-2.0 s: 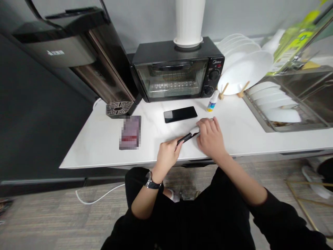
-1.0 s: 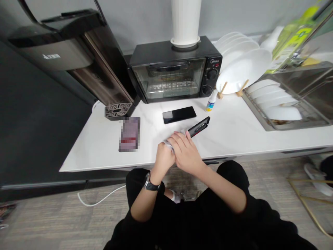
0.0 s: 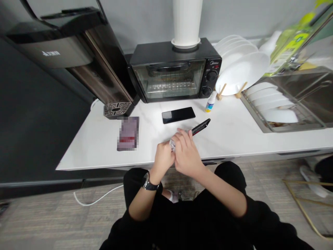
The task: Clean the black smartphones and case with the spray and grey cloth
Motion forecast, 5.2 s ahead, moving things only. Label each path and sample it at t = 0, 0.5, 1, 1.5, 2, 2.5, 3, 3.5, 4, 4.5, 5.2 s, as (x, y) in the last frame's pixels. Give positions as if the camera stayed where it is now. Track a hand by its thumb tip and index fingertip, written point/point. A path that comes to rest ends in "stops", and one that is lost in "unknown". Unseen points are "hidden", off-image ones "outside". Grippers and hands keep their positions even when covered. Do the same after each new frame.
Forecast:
black translucent phone case: (195, 131) (203, 125) (192, 132) (188, 135) (190, 133) (186, 137) (184, 138) (190, 134) (201, 125) (181, 140) (197, 127)
grey cloth: (173, 144) (180, 139) (184, 137) (194, 131) (201, 126) (190, 131) (189, 131) (183, 136) (175, 139) (183, 135) (171, 146)
left hand: (175, 145)/(178, 147) (176, 144)/(178, 146) (177, 142)/(180, 143) (179, 142)/(180, 142) (180, 142)/(182, 139) (179, 142)/(179, 144) (178, 142)/(179, 144) (177, 143)/(178, 145) (174, 147)/(177, 149) (179, 143)/(180, 143) (174, 146)/(177, 148)
right hand: (179, 150)/(174, 136) (182, 146)/(180, 133) (184, 143)/(182, 128) (191, 137)/(189, 126) (200, 132)/(200, 118) (194, 138)/(188, 125) (194, 139)/(187, 126) (190, 144)/(181, 129) (172, 137)/(170, 131) (183, 126)/(177, 124) (172, 138)/(171, 140)

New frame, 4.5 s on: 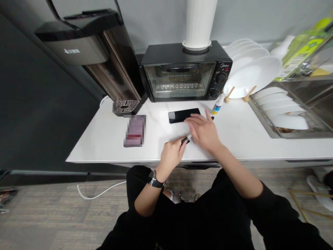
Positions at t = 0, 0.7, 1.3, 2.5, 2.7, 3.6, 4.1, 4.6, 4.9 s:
black translucent phone case: (186, 140) (203, 128) (208, 124) (193, 135) (194, 133) (189, 136) (189, 137) (207, 127) (211, 125)
grey cloth: (189, 135) (176, 145) (182, 142) (193, 130) (201, 124) (194, 130) (192, 132) (180, 142) (183, 141)
right hand: (190, 126)/(184, 124) (178, 137)/(177, 139) (185, 129)/(182, 133) (196, 119)/(195, 127) (205, 113)/(201, 122) (194, 121)/(191, 127) (194, 123)/(189, 125) (187, 132)/(185, 134) (190, 133)/(187, 134)

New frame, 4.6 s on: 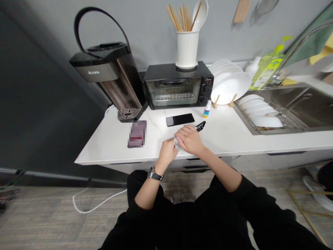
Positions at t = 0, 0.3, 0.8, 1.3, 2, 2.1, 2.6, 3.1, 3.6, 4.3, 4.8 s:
black translucent phone case: (199, 128) (202, 126) (199, 129) (201, 124) (184, 127) (186, 126) (183, 135) (186, 131) stops
grey cloth: (176, 141) (179, 140) (176, 144) (178, 138) (207, 122) (206, 118) (196, 129) (202, 128) (199, 129) (199, 133) (198, 132)
left hand: (177, 142)/(180, 145) (179, 142)/(181, 144) (178, 143)/(180, 146) (177, 142)/(178, 147) (180, 134)/(181, 131) (180, 134)/(182, 129) (179, 133)/(178, 131) (183, 136)/(182, 132) (181, 134)/(182, 132) (182, 135)/(183, 133) (179, 133)/(181, 132)
right hand: (182, 132)/(181, 135) (184, 132)/(182, 134) (177, 137)/(178, 137) (178, 137)/(180, 135) (217, 124)/(211, 134) (215, 123)/(209, 132) (195, 125)/(200, 133) (201, 122)/(202, 131) (200, 123)/(199, 127) (201, 123)/(199, 130) (199, 124)/(201, 132)

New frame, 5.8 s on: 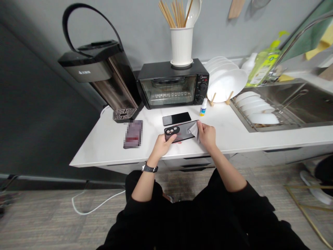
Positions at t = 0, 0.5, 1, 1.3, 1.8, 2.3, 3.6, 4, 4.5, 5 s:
right hand: (198, 121)/(199, 131) (196, 123)/(197, 130) (200, 122)/(197, 127) (195, 123)/(197, 131) (199, 121)/(201, 131) (199, 122)/(200, 132) (199, 127)/(197, 131) stops

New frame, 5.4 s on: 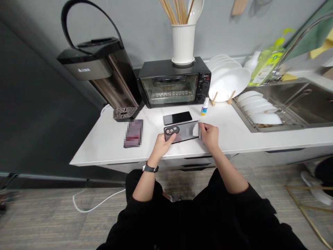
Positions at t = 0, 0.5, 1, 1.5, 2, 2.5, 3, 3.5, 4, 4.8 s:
black translucent phone case: (182, 132) (186, 132) (192, 129) (196, 125) (196, 124) (192, 126) (194, 123) (191, 126) stops
grey cloth: (197, 130) (206, 120) (173, 140) (176, 135) (174, 135) (169, 138) (178, 132) (171, 130) (173, 137) (177, 135)
left hand: (177, 133)/(178, 133) (180, 137)/(183, 132) (182, 138)/(183, 132) (178, 139)/(182, 138) (178, 138)/(182, 137) (178, 137)/(182, 133) (180, 138)/(183, 136) stops
right hand: (200, 123)/(201, 133) (210, 121)/(206, 130) (177, 142)/(170, 133) (178, 134)/(176, 133) (176, 133)/(176, 131) (171, 142)/(170, 131) (175, 137)/(175, 131) (168, 148)/(167, 132) (167, 147)/(168, 130) (168, 149)/(172, 130)

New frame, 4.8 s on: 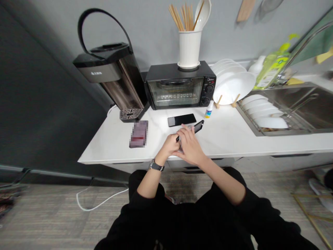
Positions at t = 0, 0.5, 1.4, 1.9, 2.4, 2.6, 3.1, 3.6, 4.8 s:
black translucent phone case: (196, 128) (193, 131) (191, 130) (192, 131) (193, 129) (189, 133) (177, 133) (184, 134) (183, 138)
grey cloth: (182, 137) (178, 143) (174, 138) (174, 139) (174, 138) (179, 139) (192, 143) (216, 120) (197, 130)
left hand: (183, 140)/(187, 138) (185, 141)/(186, 140) (184, 139)/(185, 138) (181, 140)/(184, 138) (181, 140)/(185, 137) (185, 137)/(189, 135) (177, 130)/(164, 125) (178, 139)/(177, 132) (176, 140)/(175, 135)
right hand: (173, 150)/(177, 132) (171, 153)/(172, 133) (172, 145)/(169, 136) (174, 143)/(169, 135) (173, 142)/(170, 134) (193, 125)/(191, 123) (194, 131)/(194, 142) (217, 124)/(208, 126) (199, 128)/(201, 134)

